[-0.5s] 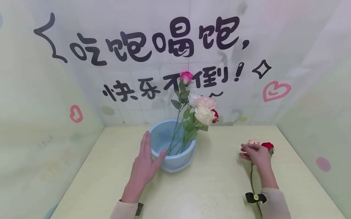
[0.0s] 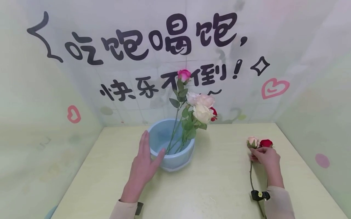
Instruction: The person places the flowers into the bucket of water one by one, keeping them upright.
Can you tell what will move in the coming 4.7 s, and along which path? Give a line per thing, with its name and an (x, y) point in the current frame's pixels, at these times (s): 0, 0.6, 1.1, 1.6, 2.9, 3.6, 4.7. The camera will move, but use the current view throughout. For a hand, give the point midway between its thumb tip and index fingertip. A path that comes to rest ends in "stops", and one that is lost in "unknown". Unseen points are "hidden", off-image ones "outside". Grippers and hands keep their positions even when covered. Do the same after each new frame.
pale pink rose: (252, 156) (253, 157) (254, 157) (255, 146) (236, 103) (224, 98) (200, 119)
right hand: (248, 151) (247, 162) (247, 168) (248, 155) (223, 114) (211, 110) (190, 130)

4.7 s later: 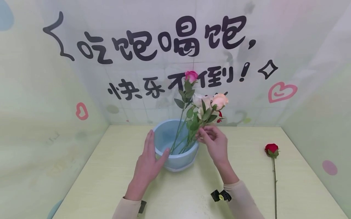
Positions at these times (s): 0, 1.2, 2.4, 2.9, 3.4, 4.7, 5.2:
pale pink rose: (206, 120) (200, 124) stops
red rose: (274, 166) (274, 166) (274, 166) (269, 167) (264, 168) (224, 133) (218, 126)
right hand: (195, 131) (197, 139) (269, 158) unknown

